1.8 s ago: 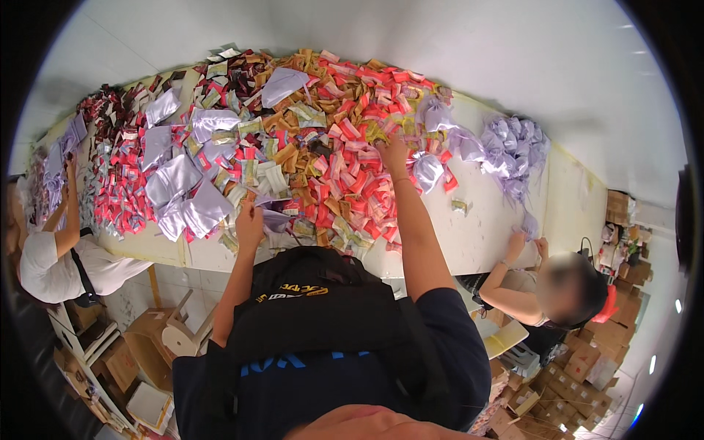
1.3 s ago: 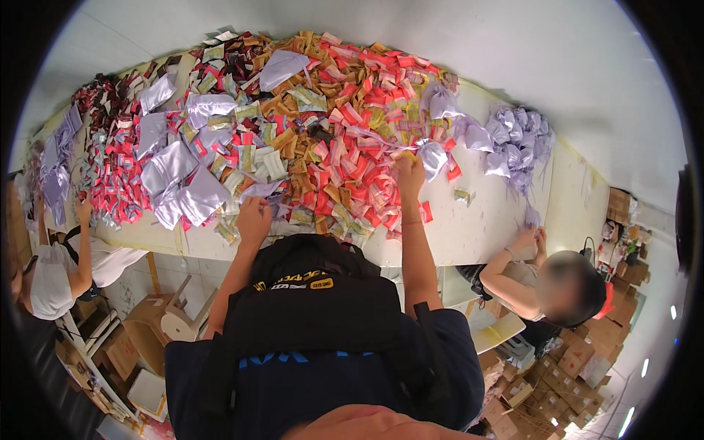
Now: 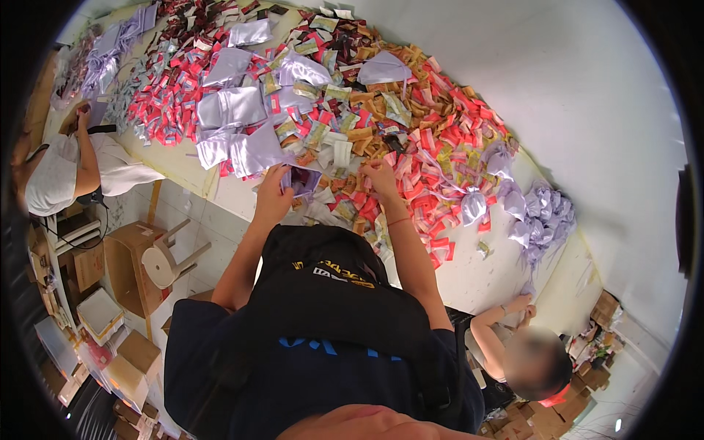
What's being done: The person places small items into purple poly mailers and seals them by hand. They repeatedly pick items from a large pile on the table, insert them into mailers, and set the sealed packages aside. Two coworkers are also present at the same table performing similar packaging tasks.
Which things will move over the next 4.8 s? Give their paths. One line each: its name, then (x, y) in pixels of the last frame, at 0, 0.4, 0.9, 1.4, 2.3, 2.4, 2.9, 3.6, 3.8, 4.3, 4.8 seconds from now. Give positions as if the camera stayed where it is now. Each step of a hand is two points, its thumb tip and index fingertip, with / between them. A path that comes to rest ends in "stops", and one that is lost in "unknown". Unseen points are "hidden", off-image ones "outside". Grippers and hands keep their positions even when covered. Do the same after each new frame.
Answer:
lavender satin drawstring pouch: (301, 180) (310, 173) (336, 179) (350, 193) (351, 194) (351, 202) (354, 211) (350, 207) (349, 205) (348, 212) (356, 209)
handful of wrapped candies: (370, 170) (357, 158) (344, 207) (351, 213) hidden hidden hidden (360, 206) (359, 205) hidden hidden
left hand: (287, 189)/(288, 166) (296, 188)/(300, 160) (328, 217)/(344, 189) (336, 219)/(351, 190) (349, 227)/(374, 204) (340, 226)/(363, 206) (350, 204)/(361, 198) (327, 174)/(324, 184) (323, 164)/(321, 172) (336, 208)/(337, 200) (287, 174)/(278, 182)
right hand: (359, 168)/(366, 165) (347, 168)/(357, 162) (351, 185)/(340, 184) (354, 203)/(347, 191) (361, 206)/(371, 204) (358, 203)/(369, 201) (358, 229)/(355, 219) (381, 225)/(376, 241) (381, 228)/(376, 241) (389, 226)/(380, 234) (427, 239)/(419, 252)

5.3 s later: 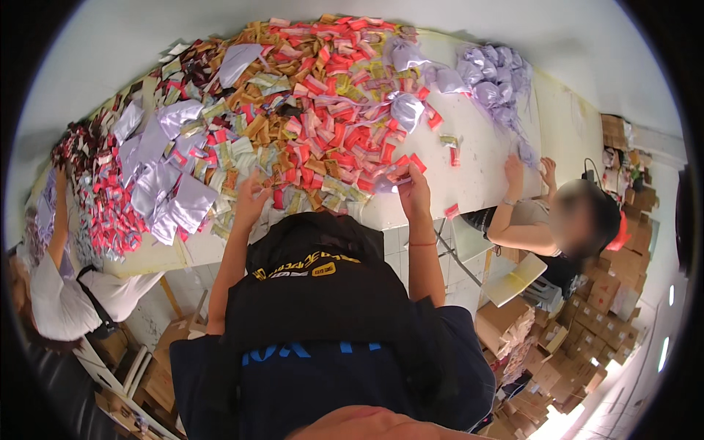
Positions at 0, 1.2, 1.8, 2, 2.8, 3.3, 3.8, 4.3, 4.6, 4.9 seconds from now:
lavender satin drawstring pouch: (386, 184) (455, 90) (439, 50) (439, 50) (439, 50) (439, 50) (439, 50) hidden hidden hidden
lavender satin drawstring pouch: (407, 110) (407, 110) (407, 110) (407, 110) (407, 110) (407, 110) (391, 72) (476, 50) (460, 46) hidden
lavender satin drawstring pouch: (445, 79) (445, 79) (445, 79) (445, 79) (445, 79) (445, 79) (445, 79) (445, 79) (447, 87) (469, 73)
left hand: (267, 186)/(263, 176) (294, 188)/(293, 179) (297, 198)/(300, 187) (291, 191)/(292, 178) (285, 203)/(287, 196) (339, 159)/(345, 139) (403, 83)/(399, 67) (482, 47)/(468, 43) (399, 102)/(409, 84) (347, 122)/(353, 102)
right hand: (414, 164)/(400, 174) (463, 129)/(452, 116) (314, 177)/(310, 166) (311, 168)/(309, 161) (445, 192)/(460, 199) (436, 141)/(457, 144) (414, 107)/(428, 96) (396, 106)/(400, 103) (415, 75)/(421, 75) (465, 47)/(463, 47)

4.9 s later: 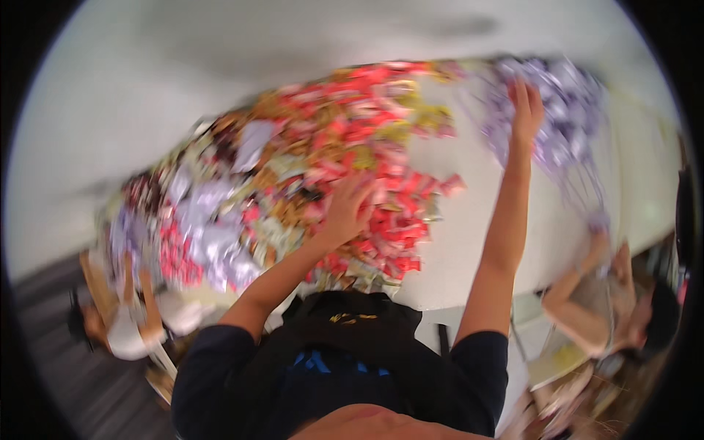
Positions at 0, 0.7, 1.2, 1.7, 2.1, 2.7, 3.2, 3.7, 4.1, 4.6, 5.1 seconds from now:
lavender satin drawstring pouch: (520, 126) hidden hidden (499, 143) (499, 143) (499, 143) (499, 143) hidden hidden hidden hidden
lavender satin drawstring pouch: hidden (230, 235) (232, 226) (235, 254) (276, 275) (279, 260) (282, 264) (287, 268) (272, 276) (276, 269) (263, 282)
handful of wrapped candies: hidden hidden hidden hidden hidden hidden hidden (381, 180) (387, 197) (350, 201) (296, 224)
left hand: (367, 208)/(371, 186) (222, 242)/(220, 240) (218, 232)/(214, 229) (220, 253)/(219, 257) (261, 269)/(261, 270) (267, 256)/(268, 258) (272, 264)/(270, 262) (277, 273)/(275, 271) (262, 285)/(256, 273) (266, 273)/(267, 262) (256, 289)/(248, 274)
right hand: (512, 86)/(512, 85) (345, 213)/(346, 204) (302, 267)/(303, 260) (416, 188)/(420, 183) (395, 113)/(427, 101) (370, 164)/(377, 141) (378, 107)/(406, 83) (367, 176)/(376, 170) (372, 199)/(378, 191) (348, 205)/(354, 193) (298, 234)/(293, 226)

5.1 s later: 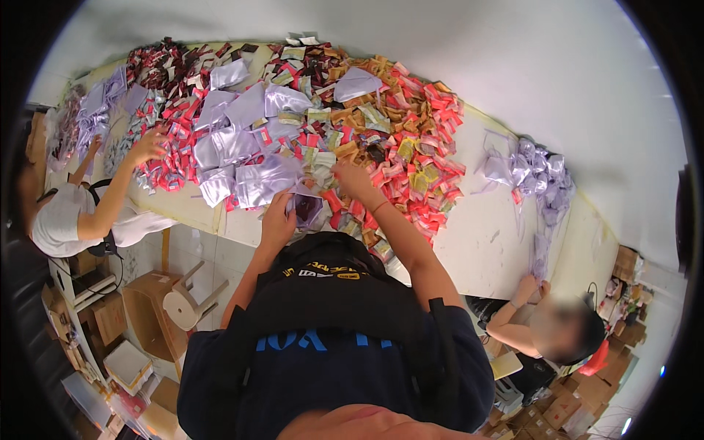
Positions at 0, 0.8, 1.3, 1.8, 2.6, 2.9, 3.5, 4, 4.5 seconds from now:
lavender satin drawstring pouch: (305, 207) (303, 204) (321, 203) (338, 205) (343, 204) (344, 202) (340, 208) (480, 178) (480, 178)
handful of wrapped candies: (342, 170) (365, 163) (337, 240) (330, 230) hidden hidden hidden hidden hidden
left hand: (291, 212)/(291, 194) (286, 208)/(287, 188) (316, 241)/(322, 218) (319, 238)/(328, 215) (321, 219)/(322, 197) (332, 198)/(345, 189) (292, 202)/(288, 217) (312, 170)/(296, 168) (315, 164)/(299, 152)
right hand: (338, 180)/(338, 171) (355, 169)/(360, 161) (329, 222)/(327, 222) (333, 225)/(330, 216) (349, 226)/(352, 217) (352, 226)/(354, 222) (396, 224)/(393, 231) (453, 184)/(450, 183) (363, 195)/(370, 188)

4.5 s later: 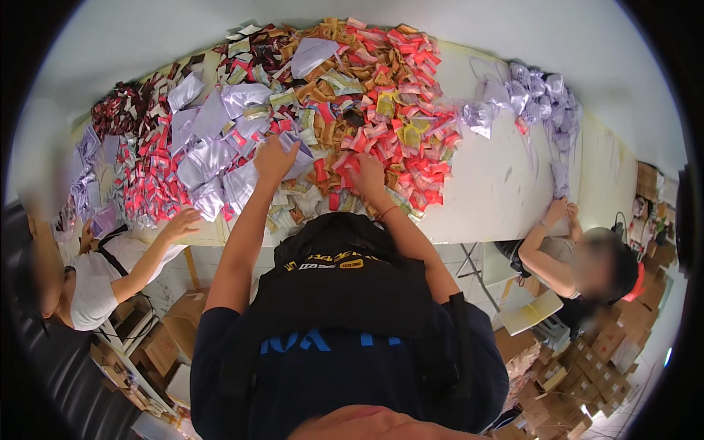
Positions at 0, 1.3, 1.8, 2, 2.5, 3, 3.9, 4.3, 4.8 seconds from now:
lavender satin drawstring pouch: (293, 156) (277, 176) (273, 175) (270, 178) (280, 183) (281, 181) (288, 195) (296, 184) (294, 189)
handful of wrapped candies: (353, 165) (354, 172) (366, 160) (384, 138) (395, 119) (389, 100) (352, 140) (351, 191) (307, 208)
left hand: (295, 148)/(276, 141) (261, 168)/(264, 168) (262, 171)/(257, 178) (262, 174)/(254, 182) (271, 173)/(270, 178) (279, 179)/(275, 181) (300, 213)/(282, 195) (301, 202)/(291, 183) (286, 200)/(280, 195)
right hand: (354, 165)/(360, 155) (348, 158)/(345, 159) (359, 161)/(364, 159) (376, 138)/(383, 143) (394, 107)/(394, 111) (390, 92)/(386, 97) (349, 146)/(352, 141) (352, 193)/(353, 187) (302, 208)/(300, 202)

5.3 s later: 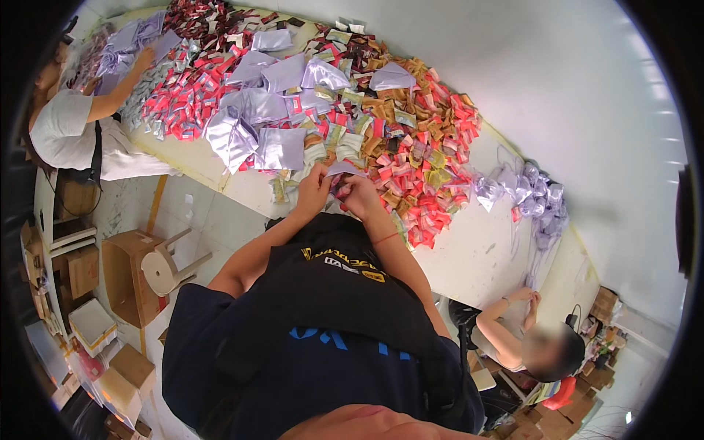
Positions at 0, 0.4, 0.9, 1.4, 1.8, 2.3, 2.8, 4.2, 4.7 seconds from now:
lavender satin drawstring pouch: (344, 176) (354, 187) (357, 186) (351, 185) (352, 177) (385, 214) (501, 163) hidden hidden
lavender satin drawstring pouch: hidden hidden hidden hidden hidden hidden hidden (331, 169) (332, 188)
left hand: (331, 177)/(328, 178) (344, 185)/(339, 182) (342, 175)/(339, 174) (330, 190)/(328, 188) (303, 165)/(300, 175) (295, 186)/(293, 188) (336, 177)/(330, 165) (332, 158)/(334, 152) (267, 147)/(258, 152)
right hand: (346, 180)/(343, 180) (352, 194)/(348, 189) (373, 191)/(367, 166) (370, 190)/(371, 185) (399, 189)/(395, 195) (433, 183)/(425, 192) (447, 233)/(445, 233) (390, 181)/(389, 178) (363, 202)/(377, 193)

